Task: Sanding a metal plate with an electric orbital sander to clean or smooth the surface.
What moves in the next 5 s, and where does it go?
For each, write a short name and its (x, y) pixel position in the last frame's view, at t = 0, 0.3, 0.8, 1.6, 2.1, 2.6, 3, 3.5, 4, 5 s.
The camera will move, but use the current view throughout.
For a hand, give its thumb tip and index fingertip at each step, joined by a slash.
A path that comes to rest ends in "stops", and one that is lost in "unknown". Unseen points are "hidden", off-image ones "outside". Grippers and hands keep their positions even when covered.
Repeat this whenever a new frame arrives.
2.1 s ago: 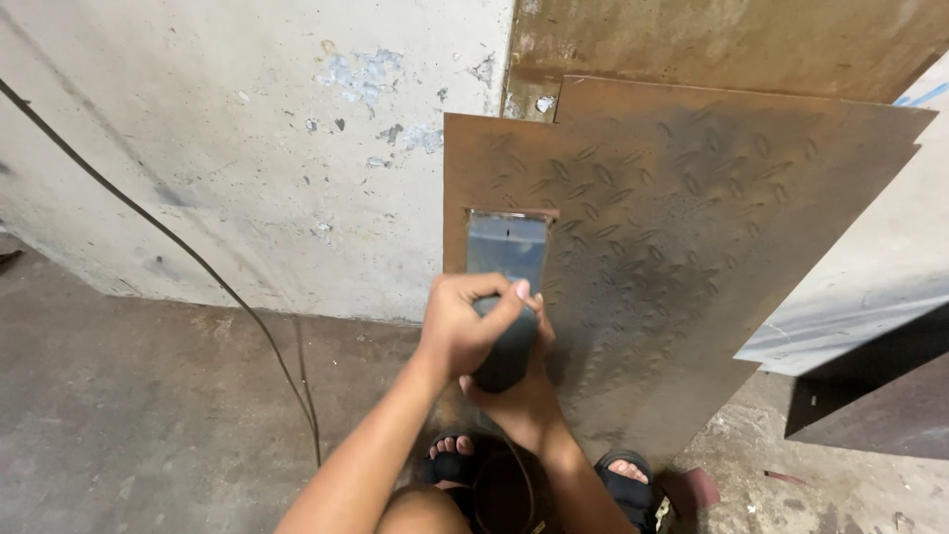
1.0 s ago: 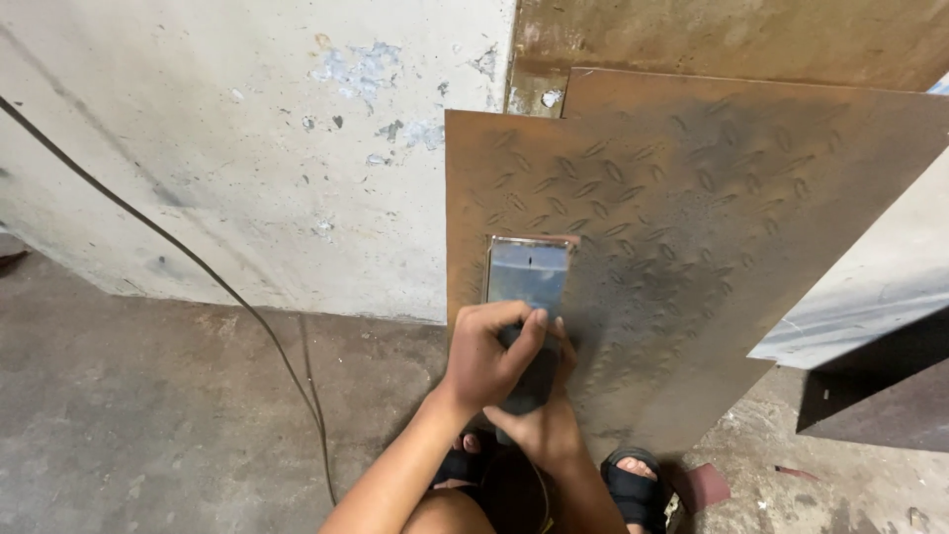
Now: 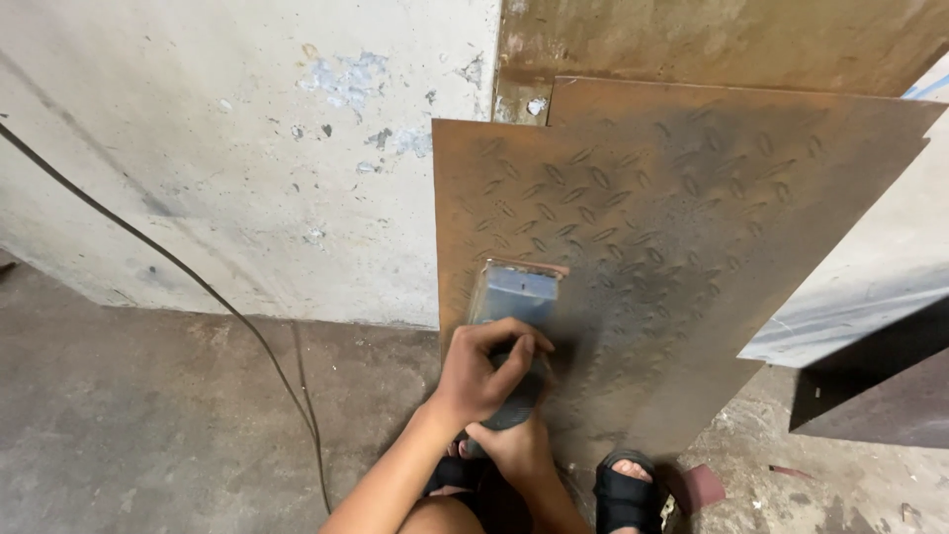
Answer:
blue electric orbital sander: (512, 337) (515, 337) (539, 339) (505, 353) (511, 358) stops
left hand: (531, 336)/(547, 352) (540, 341)/(551, 357) (598, 393)/(592, 366) (548, 408)/(507, 383) (535, 393)/(518, 371) (531, 386)/(519, 370) (528, 386)/(517, 370) (525, 385)/(516, 377) (536, 388)/(524, 370) (545, 387)/(513, 362)
right hand: (470, 418)/(506, 375) (475, 421)/(488, 397) (490, 412)/(529, 367) (483, 430)/(540, 354) (508, 436)/(545, 341) (513, 438)/(546, 341) (517, 441)/(548, 340) (512, 444)/(543, 342) (506, 438)/(549, 344) (504, 439)/(550, 348)

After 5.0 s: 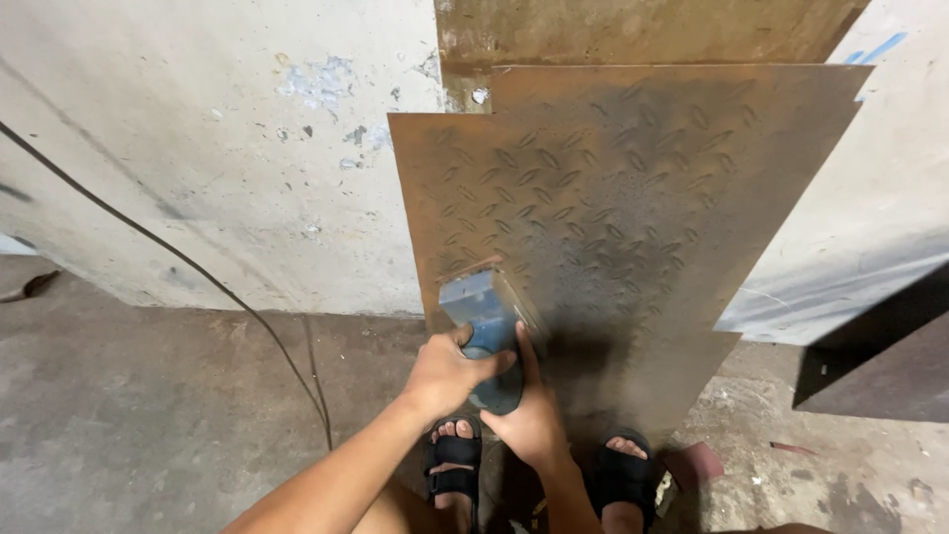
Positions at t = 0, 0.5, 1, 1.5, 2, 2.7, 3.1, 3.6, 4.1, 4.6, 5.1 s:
blue electric orbital sander: (489, 332) (478, 335) (481, 337) (489, 341) (488, 340) (509, 335) (513, 342) (522, 328) (532, 329) (511, 331) (490, 332)
left hand: (513, 356)/(489, 335) (500, 366)/(488, 353) (505, 370)/(479, 337) (515, 372)/(496, 340) (519, 370)/(506, 350) (538, 373)/(526, 354) (534, 399)/(532, 365) (544, 373)/(531, 348) (547, 377)/(537, 352) (524, 371)/(515, 346) (502, 358)/(490, 340)
right hand: (485, 408)/(525, 322) (468, 408)/(514, 332) (467, 412)/(516, 335) (474, 412)/(524, 337) (475, 411)/(522, 338) (476, 403)/(539, 340) (468, 403)/(547, 348) (505, 398)/(563, 322) (527, 405)/(571, 327) (510, 414)/(546, 325) (492, 412)/(526, 319)

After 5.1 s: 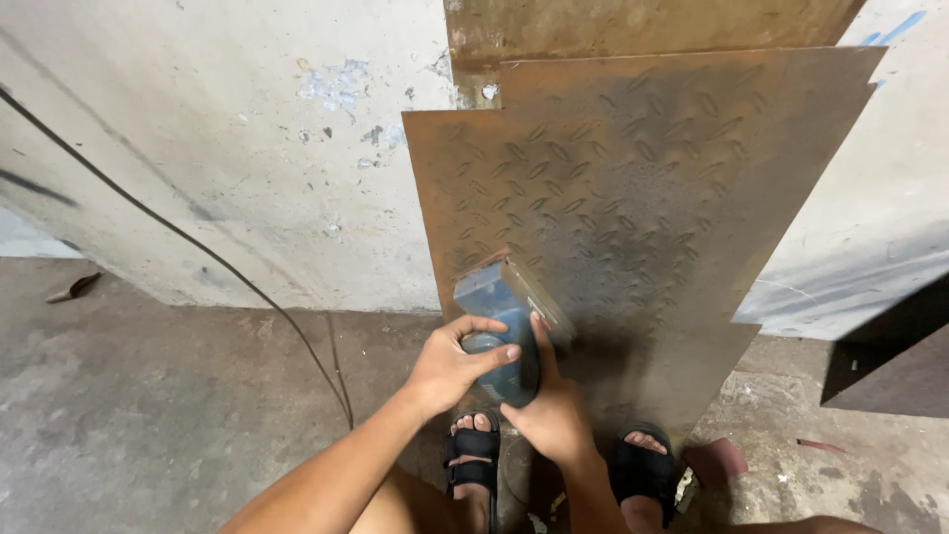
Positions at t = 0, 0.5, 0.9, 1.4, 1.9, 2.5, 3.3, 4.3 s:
blue electric orbital sander: (506, 326) (517, 325) (500, 321) (515, 332) (501, 316) (533, 329) (535, 341) (569, 318)
left hand: (517, 351)/(505, 334) (527, 352)/(516, 333) (501, 339)/(490, 320) (519, 351)/(508, 334) (500, 332)/(487, 314) (554, 361)/(534, 335) (552, 391)/(542, 363) (578, 373)/(563, 338)
right hand: (508, 404)/(541, 314) (520, 407)/(549, 316) (505, 398)/(528, 305) (513, 410)/(543, 317) (503, 396)/(526, 299) (527, 406)/(568, 321) (509, 405)/(572, 342) (516, 389)/(552, 351)

